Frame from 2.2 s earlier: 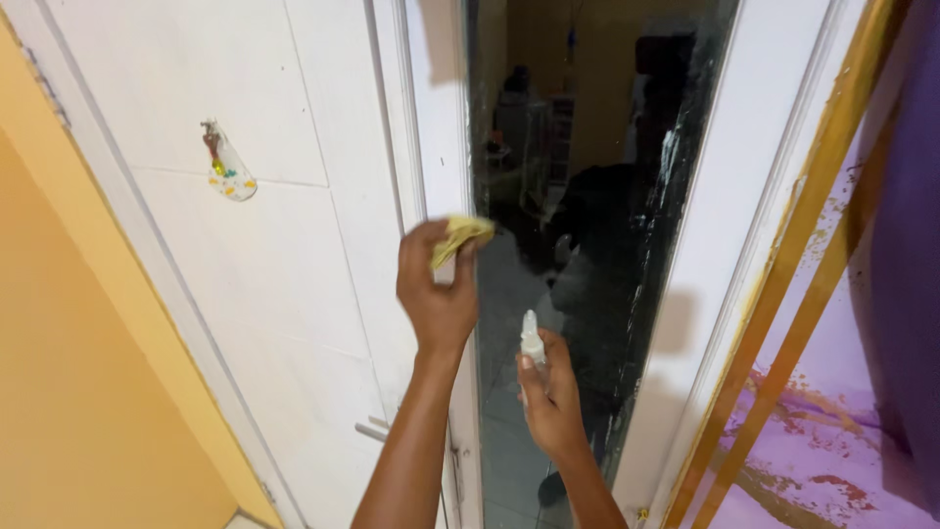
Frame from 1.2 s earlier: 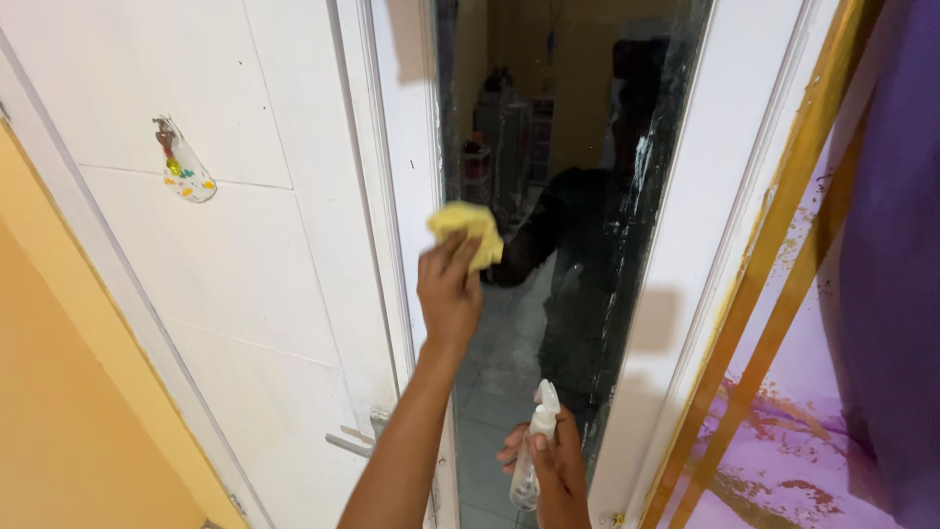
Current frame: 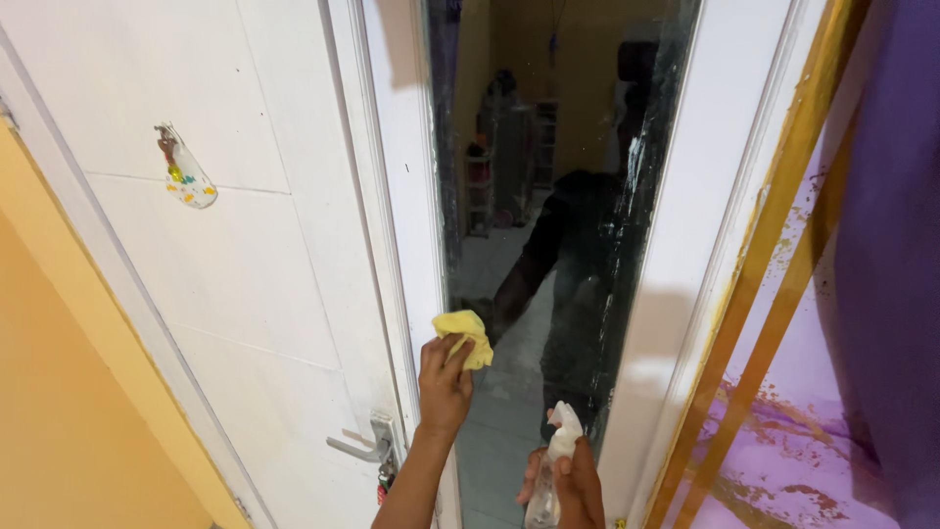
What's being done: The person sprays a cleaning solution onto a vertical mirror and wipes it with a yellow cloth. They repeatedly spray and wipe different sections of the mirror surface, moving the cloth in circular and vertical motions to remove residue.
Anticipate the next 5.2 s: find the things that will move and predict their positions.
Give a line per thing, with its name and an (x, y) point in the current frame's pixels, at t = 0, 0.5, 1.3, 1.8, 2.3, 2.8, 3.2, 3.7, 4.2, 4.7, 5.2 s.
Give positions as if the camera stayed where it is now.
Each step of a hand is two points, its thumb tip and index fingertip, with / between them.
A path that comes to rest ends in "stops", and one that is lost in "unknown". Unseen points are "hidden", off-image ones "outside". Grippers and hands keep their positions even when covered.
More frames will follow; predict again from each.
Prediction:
yellow cloth: (466, 336) (470, 284) (478, 344) (476, 260) (481, 236) (481, 349) (491, 242) (486, 281) (499, 363) (504, 271) (509, 262)
left hand: (465, 365)/(471, 335) (470, 317)/(477, 290) (473, 368)/(483, 340) (469, 298)/(480, 264) (477, 277)/(487, 245) (482, 381)/(490, 349) (492, 282)/(499, 249) (484, 312)/(494, 285) (498, 394)/(508, 364) (499, 309)/(511, 279) (503, 297)/(518, 268)

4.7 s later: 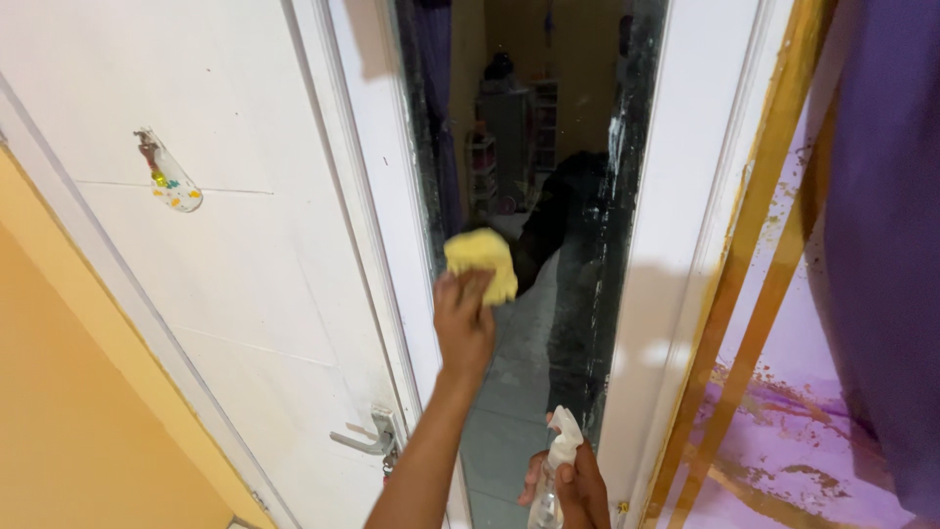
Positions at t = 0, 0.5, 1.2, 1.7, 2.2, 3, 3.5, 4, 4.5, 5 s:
yellow cloth: (483, 263) (486, 254) (478, 245) (498, 249) (507, 272) (518, 202) (528, 232) (536, 224) (549, 233) (558, 296)
small clear spray bottle: (555, 469) (556, 465) (577, 313) (627, 302) (653, 291) (646, 292) (653, 282) stops
left hand: (480, 302)/(490, 272) (482, 290)/(495, 260) (475, 277)/(487, 250) (495, 289)/(509, 256) (500, 307)/(514, 277) (516, 244)/(530, 213) (519, 273)/(536, 244) (534, 264)/(549, 231) (535, 267)/(556, 240) (545, 325)/(565, 298)
right hand: (566, 458)/(552, 420) (566, 441)/(555, 407) (594, 289)/(567, 264) (625, 268)/(579, 267) (621, 294)/(625, 274) (623, 295)/(633, 262) (628, 283)/(657, 241) (638, 283)/(631, 248) (638, 281)/(641, 243) (638, 275)/(638, 239)

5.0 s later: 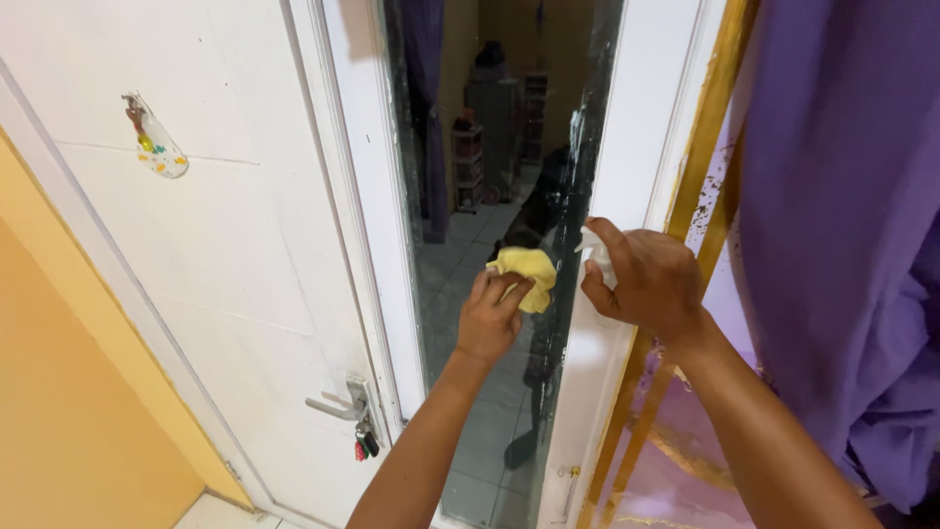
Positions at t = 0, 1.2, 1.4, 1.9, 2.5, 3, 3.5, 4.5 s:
yellow cloth: (526, 276) (532, 280) (532, 288) (535, 263) (542, 215) (546, 200) (546, 287) (553, 239)
left hand: (513, 303)/(532, 278) (522, 313)/(537, 285) (518, 319)/(537, 293) (524, 296)/(542, 269) (532, 255)/(548, 225) (535, 241)/(552, 213) (530, 319)/(549, 292) (547, 276)/(564, 243)

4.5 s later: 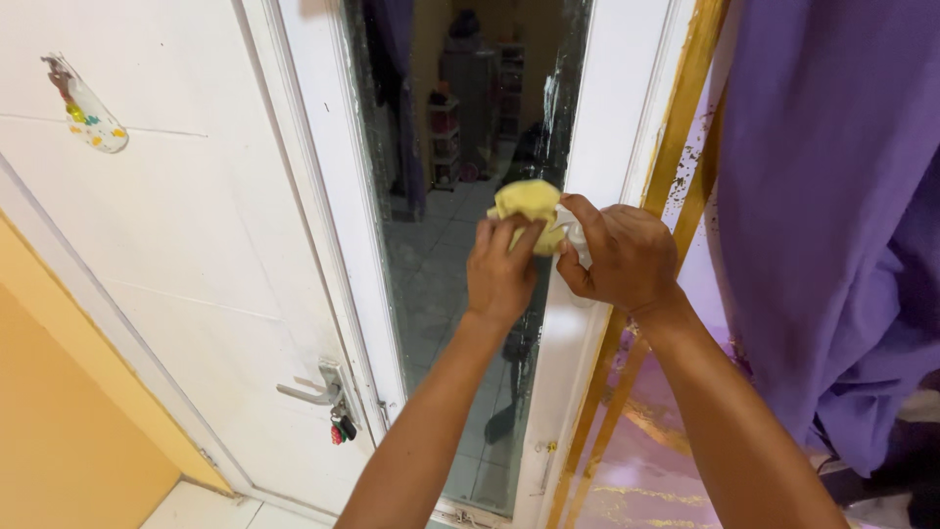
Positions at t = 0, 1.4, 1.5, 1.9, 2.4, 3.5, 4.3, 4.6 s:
yellow cloth: (529, 215) (524, 228) (523, 263) (525, 244) (522, 286) (520, 193) (527, 215) (526, 295)
left hand: (524, 254)/(540, 219) (518, 269)/(533, 235) (518, 301)/(533, 269) (517, 284)/(532, 253) (514, 316)/(527, 289) (511, 236)/(528, 204) (520, 257)/(537, 224) (518, 322)/(535, 294)

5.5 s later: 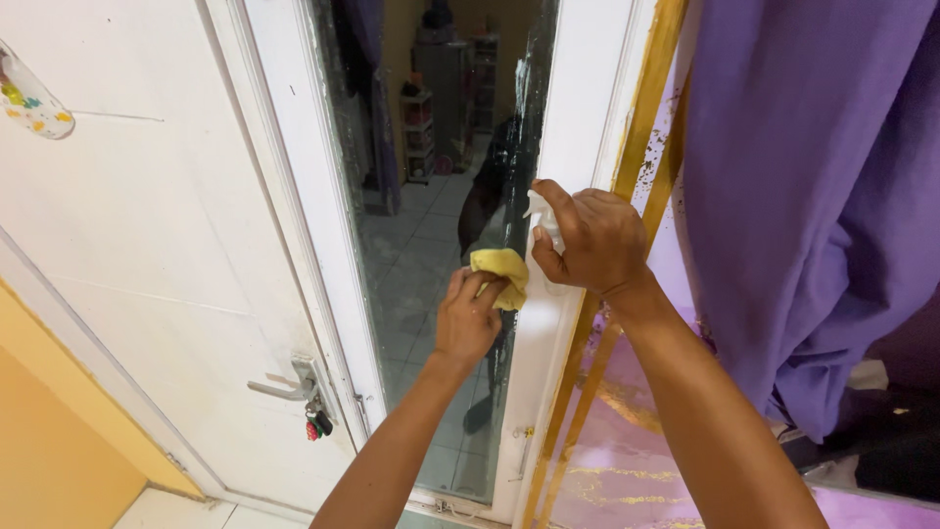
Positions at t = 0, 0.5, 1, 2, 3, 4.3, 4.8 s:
yellow cloth: (501, 276) (503, 206) (502, 189) (497, 276) (495, 274) (494, 276) (488, 287)
left hand: (489, 305)/(507, 279) (496, 246)/(511, 213) (491, 224)/(510, 194) (492, 314)/(503, 280) (490, 309)/(500, 280) (494, 308)/(501, 276) (485, 317)/(494, 287)
right hand: (543, 225)/(537, 183) (541, 221)/(540, 182) (543, 220)/(541, 180) (546, 223)/(540, 182) (537, 242)/(534, 186) stops

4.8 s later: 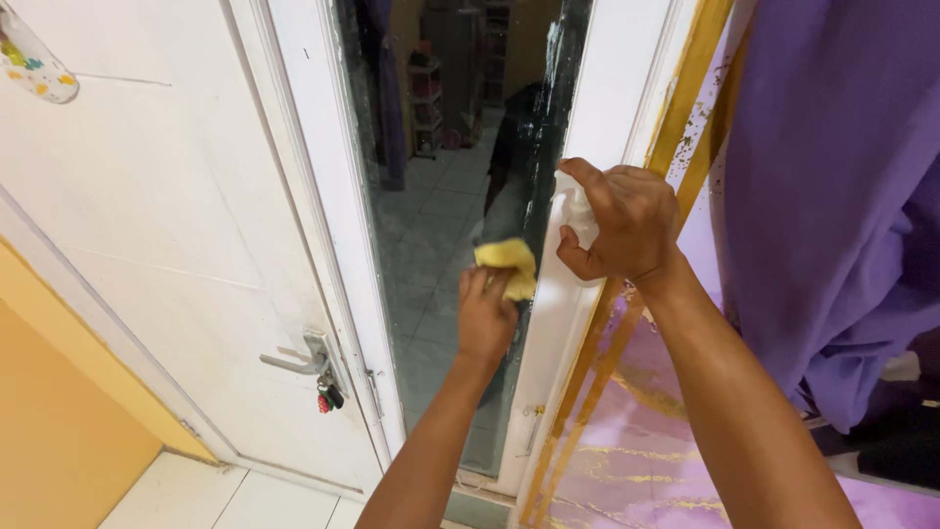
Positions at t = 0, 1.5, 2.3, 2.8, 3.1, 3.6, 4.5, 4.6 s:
yellow cloth: (507, 266) (514, 274) (515, 218) (507, 289) (503, 192) (499, 281) (483, 239) (478, 203)
left hand: (502, 298)/(513, 267) (504, 301)/(520, 274) (505, 257)/(519, 225) (496, 313)/(513, 287) (494, 232)/(511, 205) (492, 311)/(505, 282) (473, 271)/(486, 245) (472, 239)/(483, 213)

